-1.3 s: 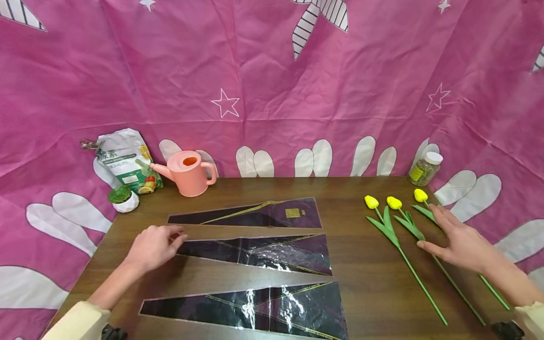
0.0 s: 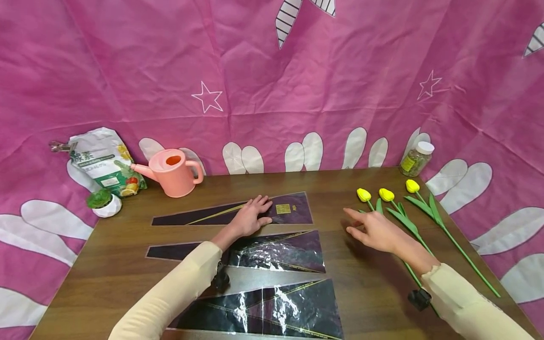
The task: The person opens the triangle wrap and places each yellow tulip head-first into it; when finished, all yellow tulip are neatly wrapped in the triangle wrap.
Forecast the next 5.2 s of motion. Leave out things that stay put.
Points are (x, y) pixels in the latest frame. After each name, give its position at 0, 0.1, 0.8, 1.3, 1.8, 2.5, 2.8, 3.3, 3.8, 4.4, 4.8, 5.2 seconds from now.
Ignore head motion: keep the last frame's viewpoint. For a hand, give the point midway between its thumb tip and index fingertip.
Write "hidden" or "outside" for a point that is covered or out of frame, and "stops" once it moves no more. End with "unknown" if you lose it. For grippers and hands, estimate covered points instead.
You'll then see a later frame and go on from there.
black triangular wrap with gold label: (255, 211) (255, 211) (255, 211) (259, 211) (262, 211) (265, 210) stops
right hand: (345, 222) (344, 221) (340, 220) (337, 218) (324, 209) (305, 202) stops

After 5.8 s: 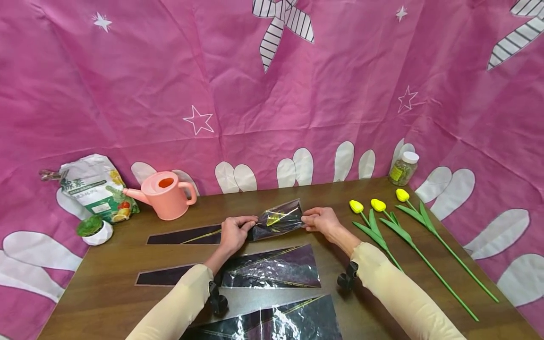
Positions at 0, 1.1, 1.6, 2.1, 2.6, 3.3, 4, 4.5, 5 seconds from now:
yellow tulip with green stem: (383, 246) (383, 246) (383, 246) (383, 246) (383, 246) (385, 246) (376, 240) (360, 226) (355, 220)
right hand: (300, 217) (301, 218) (302, 217) (318, 211) (384, 229) (377, 234) (366, 226) (353, 212) (349, 203)

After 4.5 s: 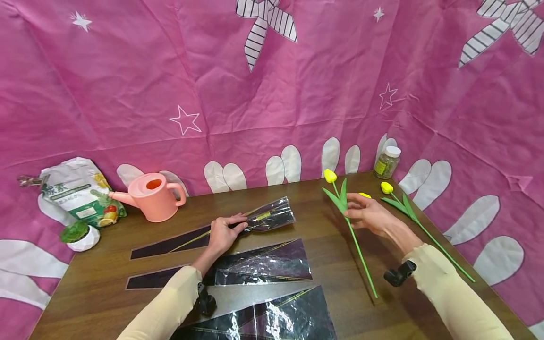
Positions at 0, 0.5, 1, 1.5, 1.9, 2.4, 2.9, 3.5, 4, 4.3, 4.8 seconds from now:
yellow tulip with green stem: (347, 218) (341, 212) (341, 193) (339, 181) (325, 186) (311, 194) (302, 198) (300, 201) (299, 205) (291, 206) (291, 207)
right hand: (340, 206) (336, 198) (346, 177) (349, 168) (335, 174) (320, 185) (312, 190) (312, 191) (312, 195) (304, 198) (310, 197)

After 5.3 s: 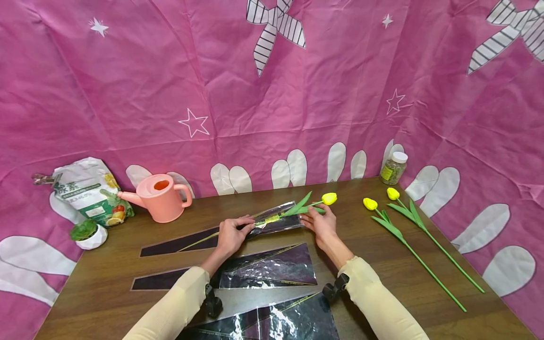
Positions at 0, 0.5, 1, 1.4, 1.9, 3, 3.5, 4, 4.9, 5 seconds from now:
yellow tulip with green stem: (288, 213) (283, 217) (283, 223) (283, 225) (283, 225) (263, 227) (257, 230) (254, 231) (251, 232) (249, 229)
right hand: (308, 207) (305, 215) (308, 218) (322, 221) (325, 217) (302, 219) (296, 220) (294, 220) (301, 219) (304, 220)

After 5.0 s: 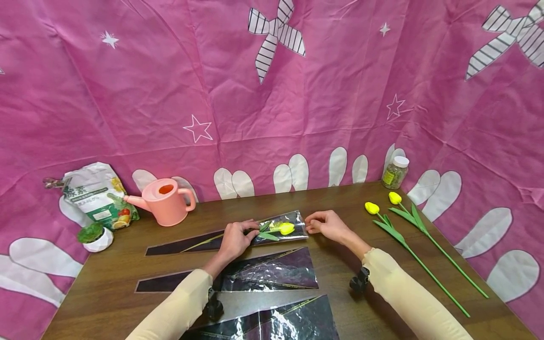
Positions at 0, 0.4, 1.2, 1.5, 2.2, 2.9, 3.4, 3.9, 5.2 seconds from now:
black triangular wrap with gold label: (261, 229) (255, 230) (248, 233) stops
left hand: (257, 230) (261, 242) (269, 272) (268, 273) (269, 273) (269, 271) stops
right hand: (306, 223) (309, 238) (324, 252) (325, 254) (326, 254) (326, 254) (319, 256) (310, 256) (306, 261)

